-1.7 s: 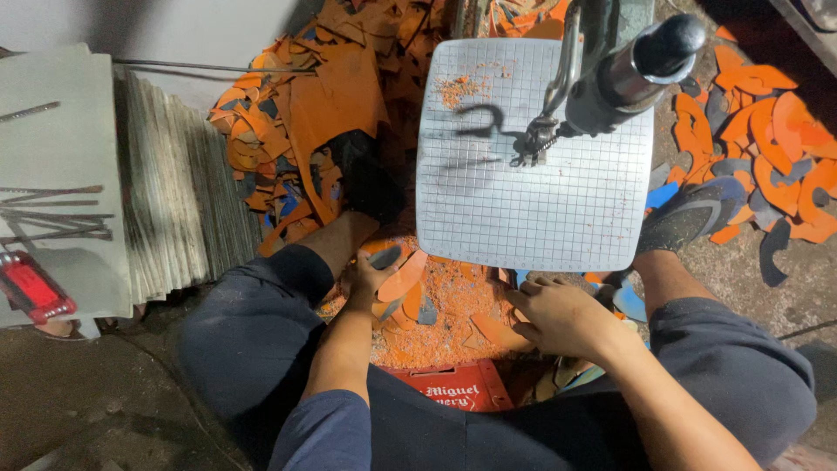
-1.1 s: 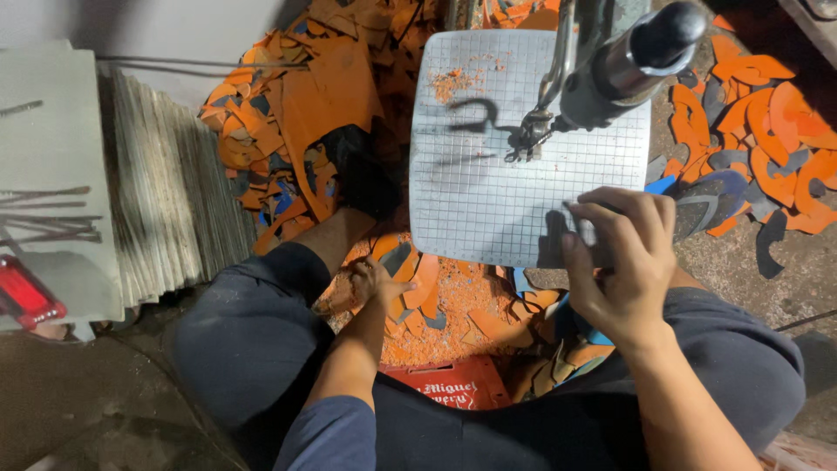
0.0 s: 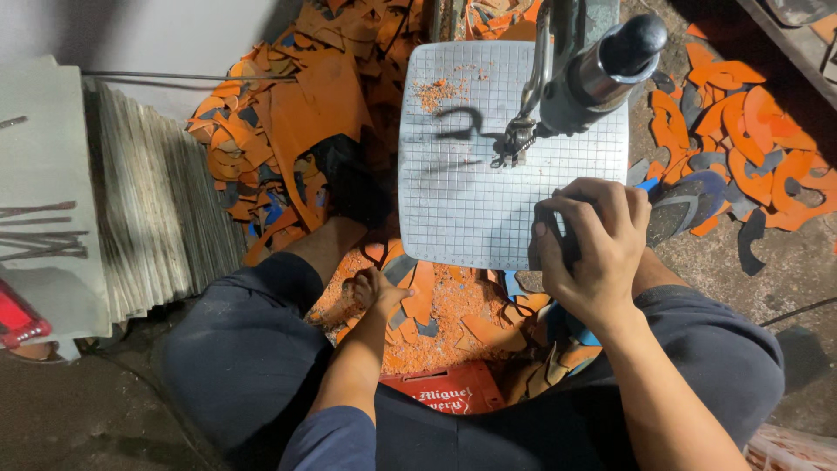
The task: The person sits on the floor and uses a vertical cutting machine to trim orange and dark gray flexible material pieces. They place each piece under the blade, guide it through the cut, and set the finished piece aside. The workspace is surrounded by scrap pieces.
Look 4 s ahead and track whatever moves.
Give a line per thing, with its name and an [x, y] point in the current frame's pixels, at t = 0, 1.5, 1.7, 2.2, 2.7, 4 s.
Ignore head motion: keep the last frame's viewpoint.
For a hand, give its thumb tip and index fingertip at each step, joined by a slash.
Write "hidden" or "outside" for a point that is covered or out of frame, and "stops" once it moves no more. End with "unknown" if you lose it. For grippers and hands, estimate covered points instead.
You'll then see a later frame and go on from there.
dark gray curved piece: [399, 268] [414, 267] [407, 262] [416, 320] [647, 325] [634, 278]
left hand: [412, 294]/[366, 267] [407, 224]/[402, 219] [405, 269]/[392, 239] [418, 305]/[419, 287] [478, 208]/[465, 198] [476, 218]/[467, 169]
right hand: [546, 225]/[550, 204] [541, 223]/[546, 209] [541, 219]/[548, 203] [539, 220]/[542, 208] [532, 262]/[552, 216] [540, 253]/[556, 211]

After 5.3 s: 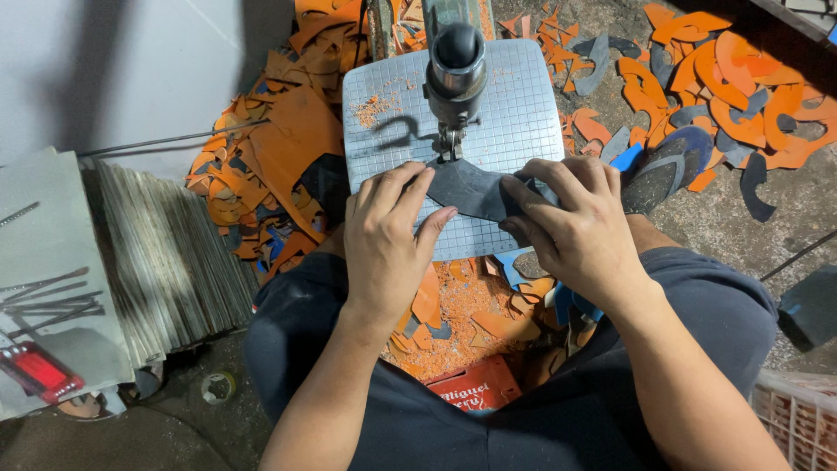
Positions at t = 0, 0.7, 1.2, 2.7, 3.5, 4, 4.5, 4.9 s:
left hand: [454, 214]/[429, 171] [454, 211]/[431, 169] [456, 210]/[433, 172] [454, 205]/[434, 168] [448, 199]/[434, 161] [452, 202]/[433, 158] [469, 206]/[433, 154] [473, 204]/[433, 148]
right hand: [513, 222]/[503, 184] [517, 222]/[506, 184] [516, 219]/[511, 181] [511, 217]/[509, 180] [503, 217]/[505, 187] [496, 219]/[502, 189] [492, 216]/[502, 186] [489, 215]/[500, 183]

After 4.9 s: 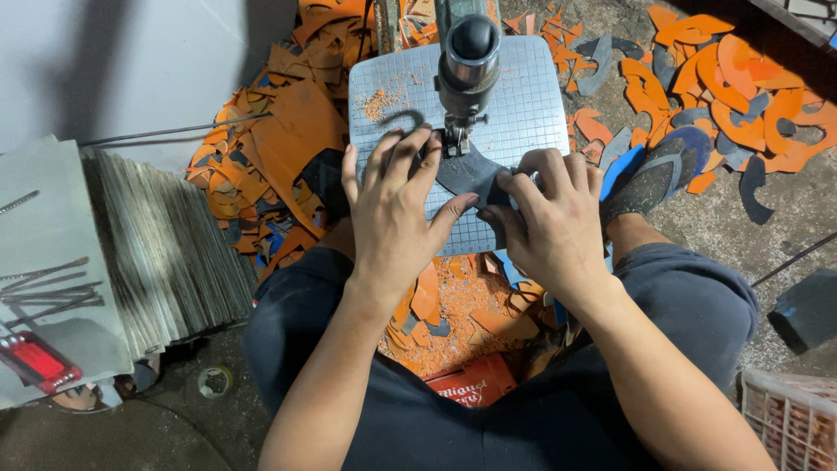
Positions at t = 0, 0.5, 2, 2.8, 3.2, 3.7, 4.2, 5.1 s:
left hand: [474, 201]/[435, 144] [470, 195]/[436, 140] [478, 201]/[423, 143] [471, 192]/[423, 128] [468, 189]/[425, 124] [463, 181]/[425, 117] [455, 174]/[427, 108] [465, 186]/[432, 133]
right hand: [490, 212]/[501, 181] [489, 209]/[500, 179] [499, 210]/[523, 182] [483, 206]/[519, 187] [478, 205]/[516, 189] [473, 202]/[513, 188] [464, 202]/[506, 190] [495, 237]/[504, 187]

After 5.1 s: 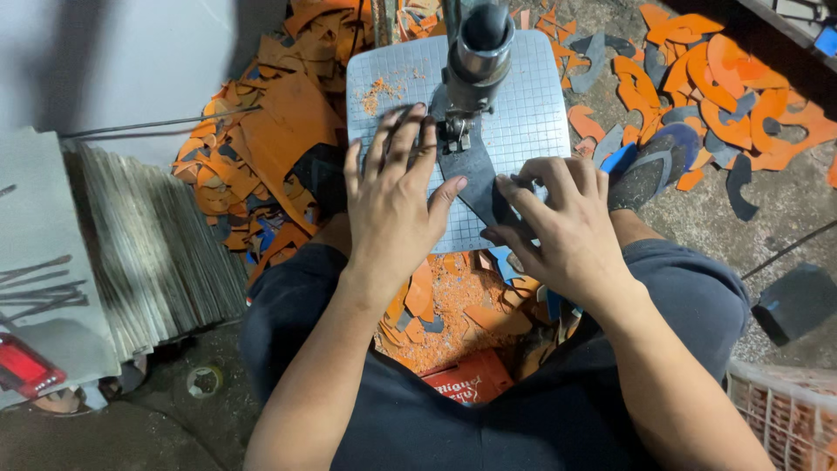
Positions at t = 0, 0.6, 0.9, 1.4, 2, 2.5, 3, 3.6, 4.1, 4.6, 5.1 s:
dark gray curved piece: [468, 167] [468, 166] [466, 163] [463, 160] [459, 158] [458, 158] [458, 156] [454, 150] [461, 142] [467, 133] [472, 125]
left hand: [461, 184]/[427, 130] [458, 178]/[429, 122] [453, 174]/[429, 114] [449, 165]/[431, 108] [444, 158]/[427, 110] [476, 213]/[431, 149] [477, 206]/[433, 148] [459, 197]/[427, 139] [454, 192]/[422, 137] [443, 183]/[415, 139] [434, 170]/[411, 138]
right hand: [491, 236]/[501, 185] [495, 230]/[498, 183] [486, 226]/[493, 182] [466, 225]/[488, 181] [447, 221]/[478, 180] [519, 169]/[506, 121] [507, 164]/[493, 118] [506, 165]/[495, 121] [505, 166]/[498, 124] [508, 169]/[498, 129] [512, 174]/[502, 134]

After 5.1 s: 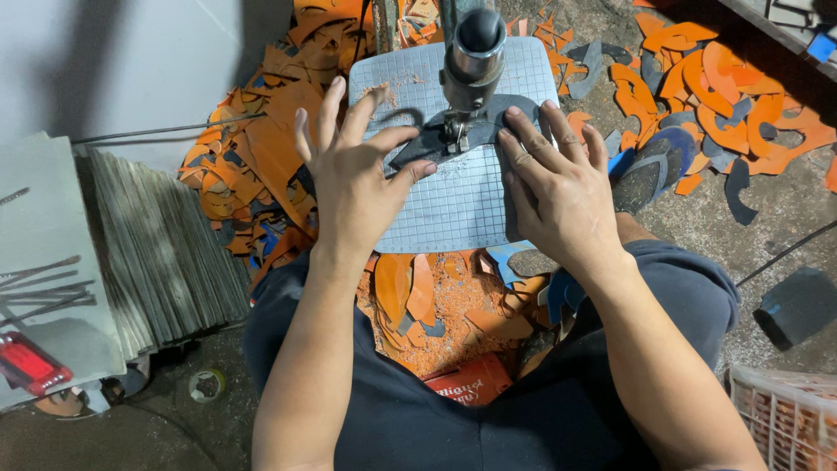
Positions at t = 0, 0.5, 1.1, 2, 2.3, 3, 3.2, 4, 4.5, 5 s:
dark gray curved piece: [473, 128] [477, 127] [484, 125] [527, 151] [527, 144] [537, 151] [605, 86] [626, 47] stops
small dark gray offcut: hidden hidden hidden [507, 164] [441, 188] hidden hidden hidden hidden hidden
wavy orange piece: [422, 288] [422, 288] [422, 288] [422, 288] [422, 288] [422, 288] [422, 288] [422, 288] [391, 279] [474, 247]
left hand: [436, 172]/[414, 141] [431, 157]/[408, 130] [437, 137]/[389, 115] [503, 235]/[505, 186] [449, 269]/[444, 215] [326, 184]/[299, 162] [327, 191]/[295, 167] [345, 237]/[336, 223] [350, 228]/[334, 199] [361, 173]/[345, 151]
right hand: [513, 176]/[503, 137] [514, 181]/[502, 141] [510, 188]/[501, 144] [528, 204]/[533, 154] [508, 218]/[533, 154] [512, 225]/[560, 150] [669, 154]/[767, 99] [418, 290]/[434, 276] [404, 280]/[403, 265] [516, 221]/[523, 187]

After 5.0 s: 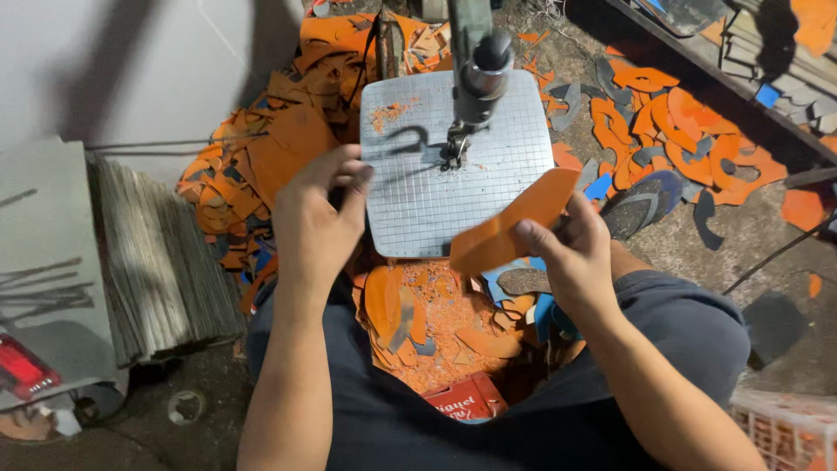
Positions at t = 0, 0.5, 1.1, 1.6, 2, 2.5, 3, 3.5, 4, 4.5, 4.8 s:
wavy orange piece: [514, 222] [535, 184] [516, 181] [601, 183] [513, 262] [533, 253] stops
curved orange strip: [383, 300] [383, 300] [383, 300] [383, 300] [383, 300] [390, 294] [396, 288] [480, 211] [487, 181] stops
left hand: [375, 176]/[359, 155] [451, 238]/[450, 203] [427, 201]/[438, 176] [421, 206]/[424, 193] [415, 197]/[416, 186] [402, 188]/[401, 178] [390, 187]/[389, 178] [428, 202]/[425, 179] [449, 223]/[431, 180] [458, 215]/[431, 163] [458, 216]/[431, 164]
right hand: [522, 219]/[527, 187] [564, 190]/[580, 149] [512, 231]/[495, 190] [627, 238]/[637, 181] [556, 272]/[556, 244] [392, 309]/[397, 301] [421, 300]/[420, 304] [528, 228]/[518, 221] [520, 233]/[513, 181] [510, 224]/[505, 178] [509, 223]/[506, 176]

